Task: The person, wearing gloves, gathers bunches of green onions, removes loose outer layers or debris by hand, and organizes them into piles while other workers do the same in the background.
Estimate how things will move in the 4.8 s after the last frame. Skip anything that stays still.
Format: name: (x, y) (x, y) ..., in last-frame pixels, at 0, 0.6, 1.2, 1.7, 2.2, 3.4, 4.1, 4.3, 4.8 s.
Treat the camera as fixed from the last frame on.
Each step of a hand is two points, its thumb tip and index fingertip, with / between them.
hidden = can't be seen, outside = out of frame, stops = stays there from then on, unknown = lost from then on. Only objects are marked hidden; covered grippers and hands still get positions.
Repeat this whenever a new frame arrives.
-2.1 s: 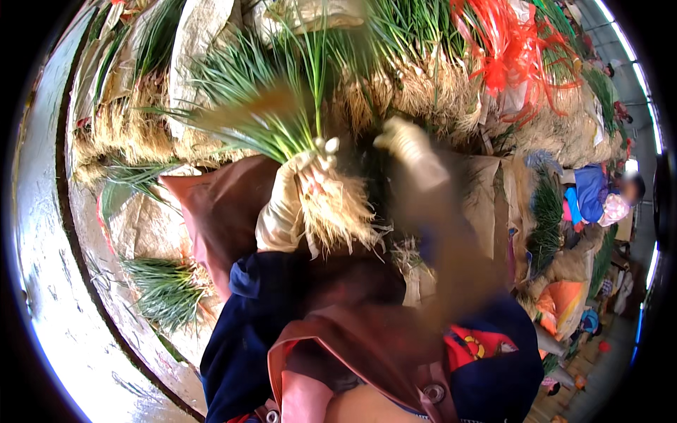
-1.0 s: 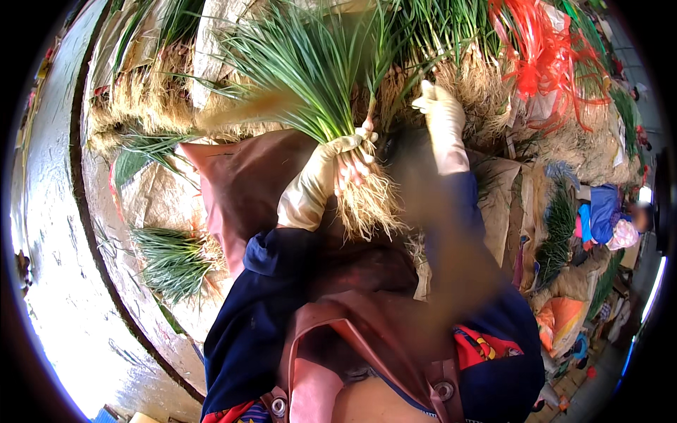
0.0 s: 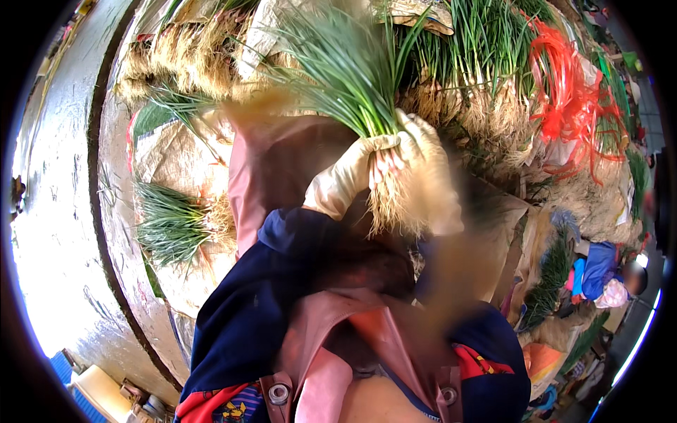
bunch of green onions: (370, 114) (403, 102) (386, 98) (380, 128) (401, 136) (359, 156) (161, 180) (121, 227) (191, 233)
left hand: (392, 138)/(400, 145) (453, 136)/(457, 136) (420, 193)/(415, 183) (384, 218)/(376, 215) (382, 220)/(378, 213) (306, 137)/(303, 139) (173, 221)/(168, 214) (131, 215)/(135, 216) (210, 221)/(210, 218)
right hand: (407, 137)/(408, 119) (468, 170)/(446, 149) (474, 147)/(451, 140) (618, 110)/(608, 76) (564, 105)/(539, 87) (460, 138)/(472, 132) (509, 125)/(509, 130) (482, 130)/(477, 138) (467, 169)/(467, 176)

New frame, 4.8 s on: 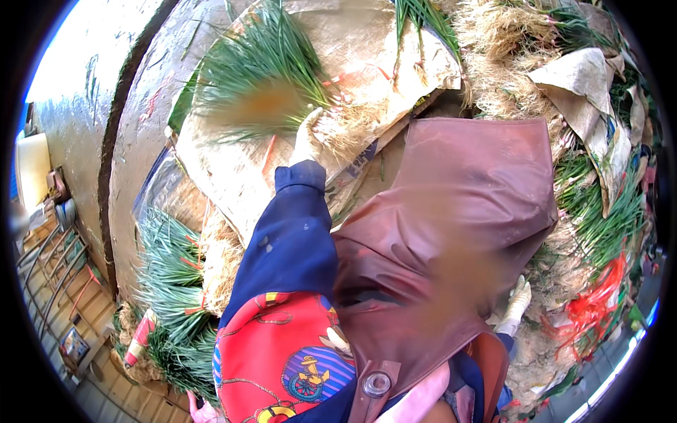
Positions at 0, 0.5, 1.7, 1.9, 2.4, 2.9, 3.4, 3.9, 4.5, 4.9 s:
white woven sack with blue trim: (608, 143) (608, 143) (608, 143) (608, 143) (608, 143) (608, 145) (600, 73) (574, 70) stops
left hand: (317, 111)/(319, 108) (329, 96)/(339, 95) (559, 277)/(574, 257) (542, 282)/(551, 270) (573, 238)/(583, 233) (591, 151)/(593, 147) (585, 96)/(576, 89) (569, 222)/(565, 206) (536, 241)/(533, 231) (535, 242)/(533, 231)
right hand: (523, 277)/(516, 279) (507, 281)/(497, 276) (563, 209)/(583, 223) (582, 226)/(581, 226) (587, 243)/(590, 244) (575, 221)/(598, 231) (584, 231)/(588, 230) (586, 256)/(593, 266) (594, 277)/(593, 279) (575, 326)/(576, 334)

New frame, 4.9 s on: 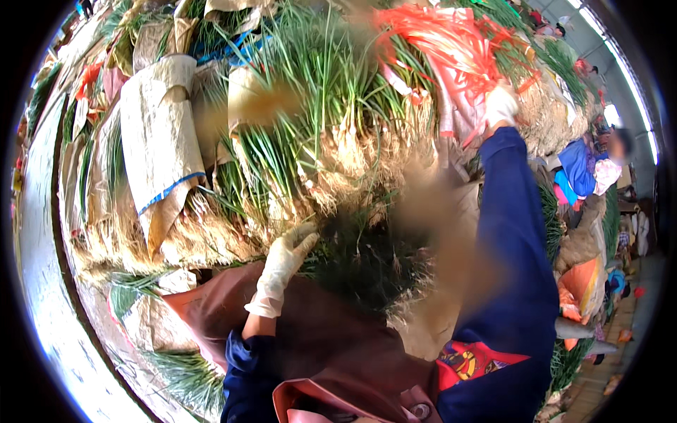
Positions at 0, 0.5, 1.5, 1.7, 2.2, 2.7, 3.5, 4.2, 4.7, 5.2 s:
bunch of green onions: hidden hidden (321, 230) (318, 246) (308, 272) (238, 242) (258, 227) (272, 226) (251, 237) (266, 228)
bundle of red plastic ties: (450, 48) (452, 77) stops
left hand: (313, 239)/(309, 229) (328, 247)/(328, 238) (336, 266)/(345, 258) (326, 277)/(343, 266) (298, 295)/(328, 286) (270, 245)/(281, 235) (279, 230)/(282, 227) (278, 239)/(290, 236) (266, 249)/(276, 246) (285, 239)/(289, 235)
right hand: (485, 90)/(497, 84) (345, 127)/(357, 128) (328, 201)/(328, 198) (331, 210)/(321, 210) (371, 217)/(375, 215) (296, 215)/(308, 214) (285, 241)/(288, 228) (312, 236)/(308, 227) (304, 203)/(317, 203) (297, 257)/(304, 245)

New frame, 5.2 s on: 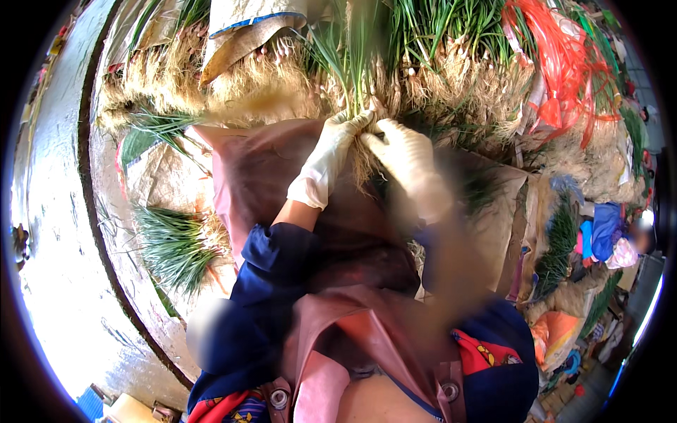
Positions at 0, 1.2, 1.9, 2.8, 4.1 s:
bunch of green onions: (353, 93) (352, 100) (323, 97) (339, 100) (322, 99)
left hand: (370, 110)/(372, 111) (369, 126)/(367, 123) (346, 109)/(349, 103) (361, 123)/(366, 118) (337, 109)/(347, 103)
right hand: (371, 134)/(382, 128) (401, 165)/(412, 163) (381, 109)/(392, 111) (367, 95)/(369, 99) (387, 51)/(402, 53)

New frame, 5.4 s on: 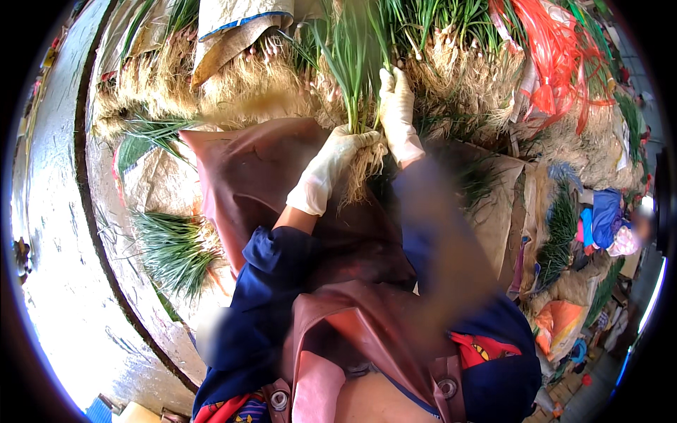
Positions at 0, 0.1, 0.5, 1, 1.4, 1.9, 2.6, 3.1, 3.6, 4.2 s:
bunch of green onions: (354, 104) (358, 111) (215, 73) (290, 82) (298, 84) (312, 88) (287, 84) (320, 87) (318, 92) (307, 85)
left hand: (377, 134)/(381, 136) (373, 147)/(381, 149) (257, 81)/(267, 67) (319, 86)/(328, 84) (337, 91)/(341, 86) (344, 101)/(345, 101) (311, 94)/(326, 87) (344, 97)/(348, 95) (343, 102)/(353, 99) (328, 92)/(334, 90)
right hand: (384, 75)/(387, 73) (410, 85)/(411, 83) (438, 163)/(449, 154) (391, 82)/(396, 92) (394, 98)/(406, 105) (355, 86)/(355, 97) (387, 109)/(405, 112) (349, 101)/(357, 107) (349, 75)/(345, 80) (369, 43)/(377, 43)

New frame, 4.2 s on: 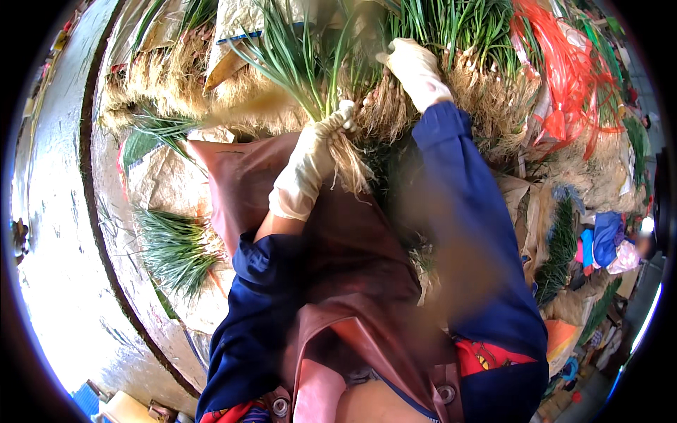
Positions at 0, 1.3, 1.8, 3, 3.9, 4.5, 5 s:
bunch of green onions: (320, 100) (325, 108) (336, 110) (328, 106) (341, 113) (352, 120) (346, 107)
left hand: (342, 110)/(347, 108) (350, 127)/(360, 115) (360, 127)/(360, 126) (355, 119)/(357, 116) (365, 129)/(370, 127) (364, 139)/(371, 138) (352, 129)/(364, 110)
right hand: (385, 58)/(392, 58) (420, 176)/(431, 169) (369, 137)/(375, 132) (400, 111)/(412, 111) (378, 95)/(367, 98) (416, 82)/(410, 78) (401, 198)/(409, 196)

